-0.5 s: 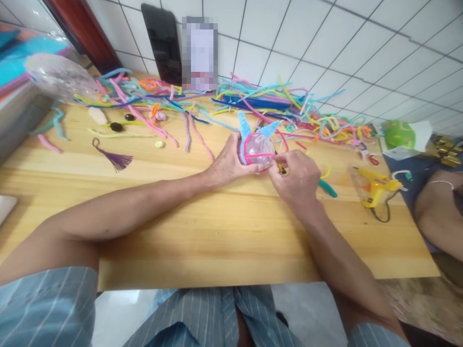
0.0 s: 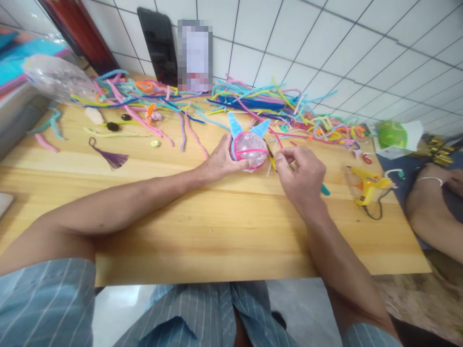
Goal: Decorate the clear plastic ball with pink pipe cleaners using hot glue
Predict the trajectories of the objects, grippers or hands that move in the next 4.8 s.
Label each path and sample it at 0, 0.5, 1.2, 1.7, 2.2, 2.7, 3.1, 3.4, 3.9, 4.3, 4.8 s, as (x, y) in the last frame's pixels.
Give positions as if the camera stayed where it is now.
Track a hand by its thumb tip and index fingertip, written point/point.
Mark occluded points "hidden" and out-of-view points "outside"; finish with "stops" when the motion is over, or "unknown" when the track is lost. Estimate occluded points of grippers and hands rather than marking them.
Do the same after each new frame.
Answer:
left hand: (253, 163)/(240, 140) (245, 150)/(241, 134) (250, 172)/(250, 136) unknown
right hand: (278, 156)/(275, 159) (272, 173)/(271, 165) (261, 180)/(265, 157) (259, 177)/(261, 158) (268, 138)/(268, 141) (270, 129)/(273, 148) (275, 132)/(270, 143) (281, 131)/(277, 142) (269, 142)/(266, 137) (274, 139)/(270, 136) (248, 168)/(255, 140)

